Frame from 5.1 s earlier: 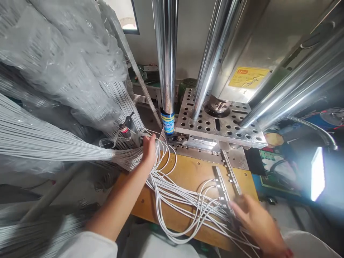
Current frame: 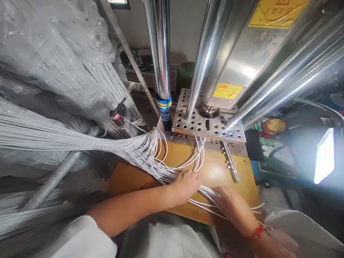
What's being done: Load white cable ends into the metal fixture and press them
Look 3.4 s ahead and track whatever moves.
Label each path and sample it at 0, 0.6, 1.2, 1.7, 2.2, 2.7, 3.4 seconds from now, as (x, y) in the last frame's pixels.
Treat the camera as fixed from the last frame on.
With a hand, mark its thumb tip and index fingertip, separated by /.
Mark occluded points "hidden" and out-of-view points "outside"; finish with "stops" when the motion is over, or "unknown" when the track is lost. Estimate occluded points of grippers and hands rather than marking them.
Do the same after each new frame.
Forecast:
bunch of white cables: (203, 190) (199, 187) (195, 205) (196, 201) (196, 198) (197, 192) (198, 191)
left hand: (197, 184)/(197, 183) (201, 177)/(200, 180) (215, 202)/(206, 207) (215, 186)/(213, 195) (220, 182)/(216, 187) (219, 175)/(214, 178) (223, 175)/(218, 178)
right hand: (217, 195)/(214, 191) (213, 192)/(217, 172) (214, 178)/(212, 175) (220, 175)/(214, 171) (218, 178)/(208, 167) (234, 177)/(235, 173) (231, 182)/(229, 171)

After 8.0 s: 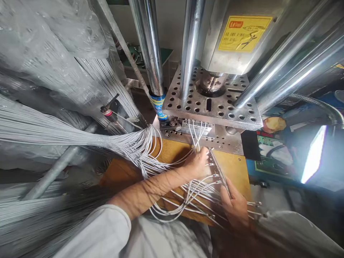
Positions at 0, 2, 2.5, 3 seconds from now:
bunch of white cables: (196, 140) (190, 143) (181, 136) (196, 172)
left hand: (208, 159)/(208, 156) (196, 135)/(201, 141) (192, 133)/(194, 141) (199, 169)/(191, 171)

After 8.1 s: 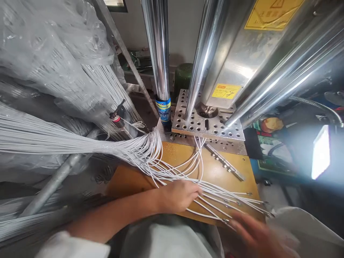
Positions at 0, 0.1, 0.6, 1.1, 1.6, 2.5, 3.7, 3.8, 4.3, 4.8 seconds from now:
bunch of white cables: (203, 196) (213, 191) (200, 182) (207, 186) (196, 202) (197, 199) (197, 198) (197, 198) (198, 191) (199, 192)
left hand: (195, 196)/(200, 201) (205, 183)/(212, 184) (197, 182)/(197, 178) (213, 187)/(212, 186) (213, 197)/(207, 203) (218, 176)/(217, 182) (218, 179)/(218, 185) (217, 176)/(217, 182) (217, 174)/(212, 177) (216, 172)/(213, 178)

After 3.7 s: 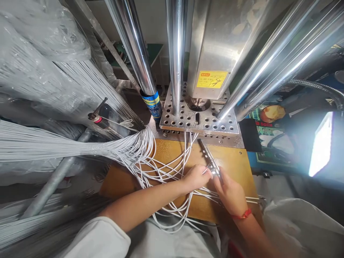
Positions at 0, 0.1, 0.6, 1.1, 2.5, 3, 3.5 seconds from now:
slotted metal fixture bar: (210, 160) (210, 160) (213, 161) (211, 161) (214, 165) stops
bunch of white cables: (190, 195) (190, 195) (191, 188) (192, 188) (196, 183) (197, 182) (196, 180)
left hand: (211, 174)/(212, 181) (210, 172)/(211, 178) (210, 169)/(206, 173) (209, 167)/(207, 173) (206, 162)/(201, 155) (196, 152)/(197, 155) (198, 155)/(196, 161)

